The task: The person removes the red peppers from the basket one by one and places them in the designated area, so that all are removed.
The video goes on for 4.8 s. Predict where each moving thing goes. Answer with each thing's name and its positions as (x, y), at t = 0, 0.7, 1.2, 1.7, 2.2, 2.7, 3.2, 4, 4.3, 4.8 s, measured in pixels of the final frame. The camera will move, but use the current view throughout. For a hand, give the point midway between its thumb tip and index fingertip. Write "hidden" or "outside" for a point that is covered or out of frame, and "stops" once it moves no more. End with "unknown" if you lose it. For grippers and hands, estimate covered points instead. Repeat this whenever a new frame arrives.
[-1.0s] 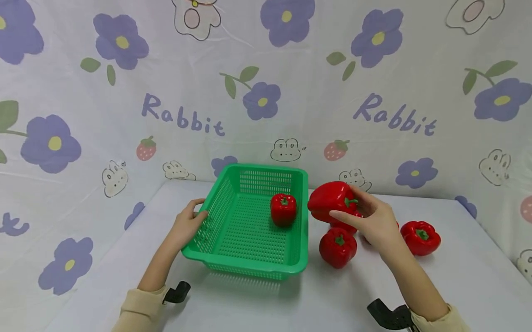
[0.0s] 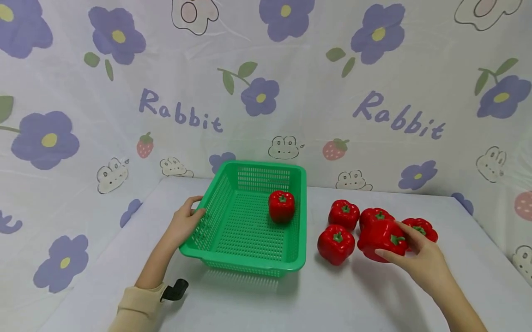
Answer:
red bell pepper: (381, 240) (377, 255) stops
right hand: (380, 228) (373, 241) (372, 240) (370, 239) (371, 236) (373, 225) (362, 213) (330, 192) (316, 182) (302, 173)

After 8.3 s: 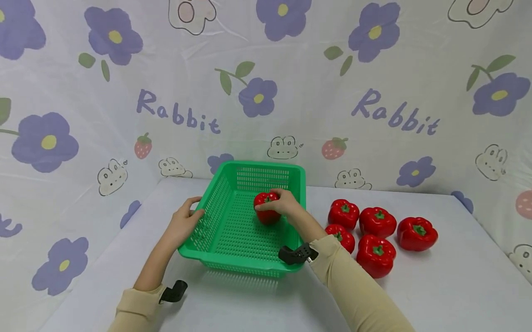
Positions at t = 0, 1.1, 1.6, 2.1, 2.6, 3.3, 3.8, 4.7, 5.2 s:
red bell pepper: (267, 208) (269, 192) (286, 193) (318, 198) (382, 213) (427, 247) (422, 265) (414, 258) (416, 259)
right hand: (269, 195) (273, 181) (289, 182) (321, 186) (382, 196) (426, 228) (420, 244) stops

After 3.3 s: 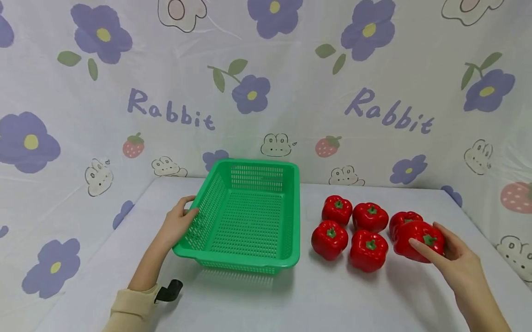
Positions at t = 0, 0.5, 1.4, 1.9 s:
red bell pepper: (418, 241) (413, 259) (406, 252) (408, 253)
right hand: (417, 222) (412, 238) stops

